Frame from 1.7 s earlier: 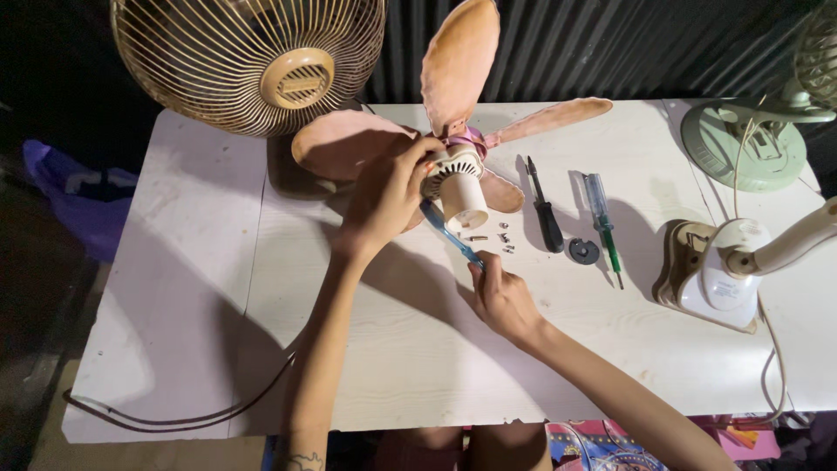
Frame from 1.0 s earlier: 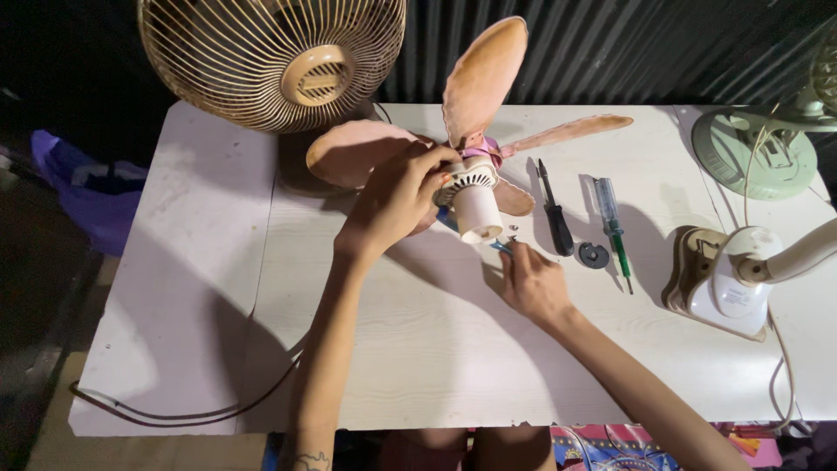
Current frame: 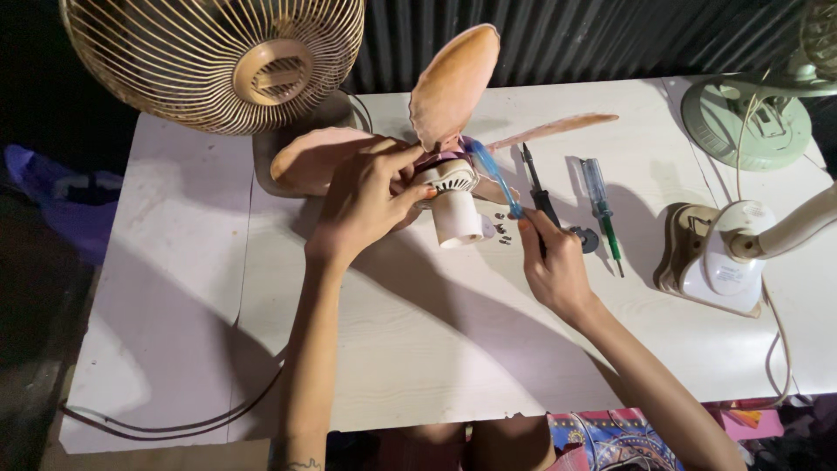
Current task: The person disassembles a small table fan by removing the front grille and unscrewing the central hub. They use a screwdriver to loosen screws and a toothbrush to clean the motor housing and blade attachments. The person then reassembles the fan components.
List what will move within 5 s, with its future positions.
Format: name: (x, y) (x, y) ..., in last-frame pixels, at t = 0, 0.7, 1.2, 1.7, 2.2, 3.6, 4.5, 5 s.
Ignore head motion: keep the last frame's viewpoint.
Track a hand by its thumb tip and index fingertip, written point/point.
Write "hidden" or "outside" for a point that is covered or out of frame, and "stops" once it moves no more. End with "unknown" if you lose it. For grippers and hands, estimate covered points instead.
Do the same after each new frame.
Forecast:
blue toothbrush: (504, 190) (519, 208) (504, 204) (515, 150) (510, 173) (543, 207) (617, 201) (536, 166)
right hand: (526, 222)/(518, 215) (539, 235)/(537, 222) (530, 224)/(531, 202) (561, 159)/(553, 143) (549, 180)/(541, 159) (565, 223)/(566, 212) (578, 208)/(590, 218) (468, 249)/(500, 180)

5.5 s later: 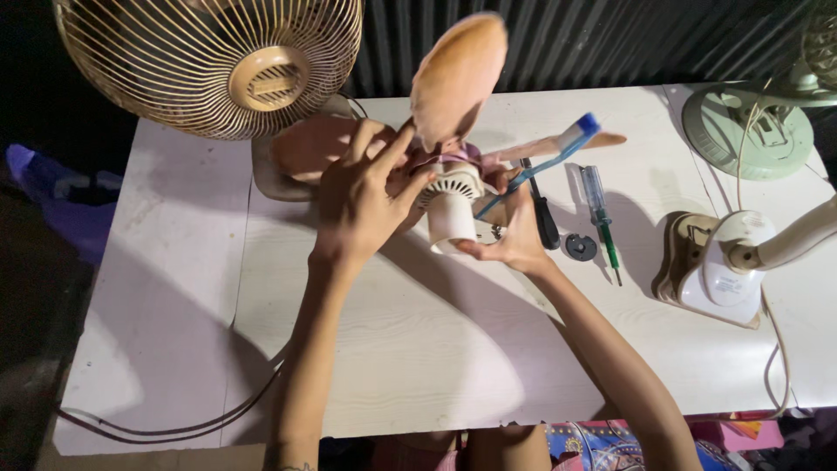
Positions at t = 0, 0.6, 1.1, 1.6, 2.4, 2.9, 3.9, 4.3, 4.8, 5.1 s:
pink-bladed fan with white motor housing: (447, 179) (522, 115) (495, 130) (461, 158) (423, 156) (457, 168) (424, 139) (390, 128) (392, 129) (374, 122)
blue toothbrush: (534, 171) (619, 108) (577, 129) (539, 133) (692, 137) (676, 188) (474, 220) (457, 222) (464, 221) (468, 209)
left hand: (428, 174)/(409, 127) (322, 129)/(343, 105) (456, 194)/(470, 175) (487, 215)/(494, 193) (430, 214)/(422, 200) (497, 207)/(476, 129) (428, 222)/(417, 178) (413, 192)/(410, 160) (402, 187)/(416, 180) (376, 188)/(385, 171)
right hand: (458, 243)/(492, 183) (593, 166)/(563, 125) (571, 183)/(524, 144) (537, 213)/(491, 165) (677, 182)/(673, 191) (515, 202)/(565, 177) (490, 268)/(495, 230) (473, 266)/(481, 226) (482, 261)/(493, 217) (503, 238)/(499, 201)

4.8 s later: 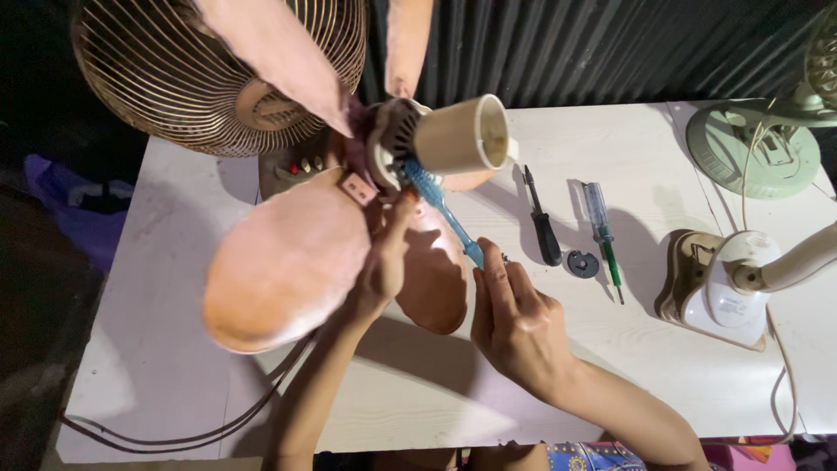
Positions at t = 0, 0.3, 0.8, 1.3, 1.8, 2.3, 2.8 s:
pink-bladed fan with white motor housing: (394, 144) (375, 138) (397, 158) (429, 182) (435, 178) (436, 179) (440, 188)
blue toothbrush: (463, 237) (467, 225) (525, 192) (550, 215) (549, 244) (567, 249) (557, 171)
left hand: (403, 201)/(417, 194) (376, 203)/(386, 185) (389, 207)/(397, 184) (402, 204)/(397, 162) (396, 199)/(399, 138) (397, 192)/(400, 138) (407, 196)/(418, 168)
right hand: (481, 276)/(492, 233) (502, 254)/(498, 218) (545, 197)/(533, 172) (563, 213)/(558, 194) (573, 230)/(580, 213) (607, 238)/(622, 232) (563, 186)/(572, 197)

